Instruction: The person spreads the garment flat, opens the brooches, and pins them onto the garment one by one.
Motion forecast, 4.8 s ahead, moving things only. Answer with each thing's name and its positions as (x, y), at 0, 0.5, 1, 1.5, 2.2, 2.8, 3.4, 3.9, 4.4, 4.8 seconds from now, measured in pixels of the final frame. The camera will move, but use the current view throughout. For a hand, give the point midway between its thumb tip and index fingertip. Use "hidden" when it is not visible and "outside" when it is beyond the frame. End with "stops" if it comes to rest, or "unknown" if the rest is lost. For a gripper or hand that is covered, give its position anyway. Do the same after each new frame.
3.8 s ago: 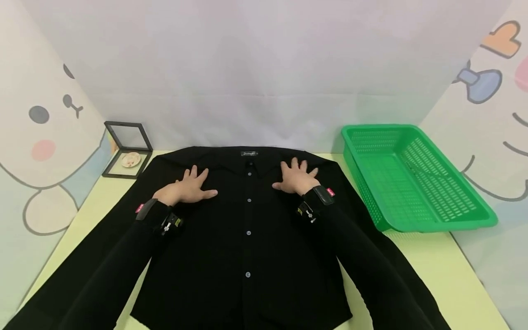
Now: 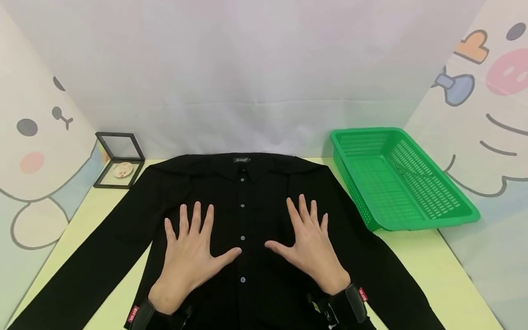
round cream pin badge: (123, 171) (123, 171) (123, 171) (125, 169) (126, 167) (129, 167) (125, 168) (163, 170) (219, 182) (249, 189)

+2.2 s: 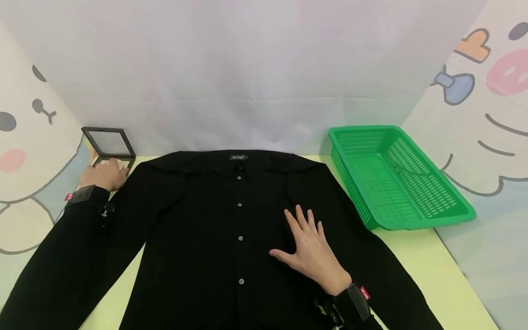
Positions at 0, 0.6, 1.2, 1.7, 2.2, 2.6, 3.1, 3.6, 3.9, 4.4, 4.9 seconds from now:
round cream pin badge: (116, 165) (119, 165) (115, 166) (155, 168) (217, 182) (248, 190) (250, 195) (251, 194) stops
left hand: (122, 166) (118, 171) (117, 167) (153, 166) (215, 181) (246, 189) (257, 196) (257, 191) stops

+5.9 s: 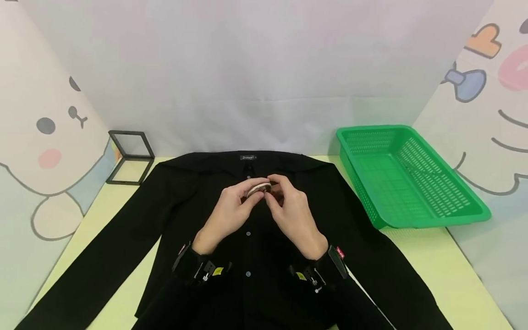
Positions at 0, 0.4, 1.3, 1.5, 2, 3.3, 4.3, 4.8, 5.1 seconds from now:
round cream pin badge: (259, 190) (235, 184) (198, 182) (200, 184) (204, 189) (206, 183) (208, 181) stops
left hand: (268, 187) (246, 181) (206, 176) (207, 179) (212, 184) (214, 180) stops
right hand: (269, 186) (261, 183) (234, 180) (231, 184) (222, 192) (219, 189) (224, 185) stops

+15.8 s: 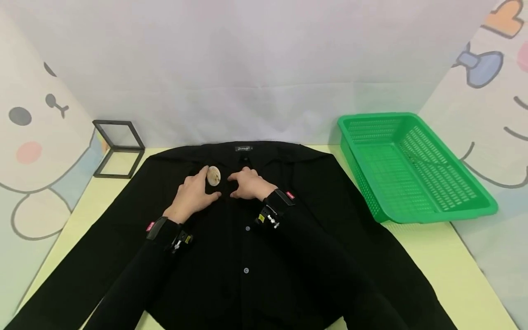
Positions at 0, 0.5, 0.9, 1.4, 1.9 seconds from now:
left hand: (216, 179) (199, 175) (193, 184) (205, 186) (205, 190)
right hand: (232, 187) (269, 170) (295, 176) (291, 179) (288, 182)

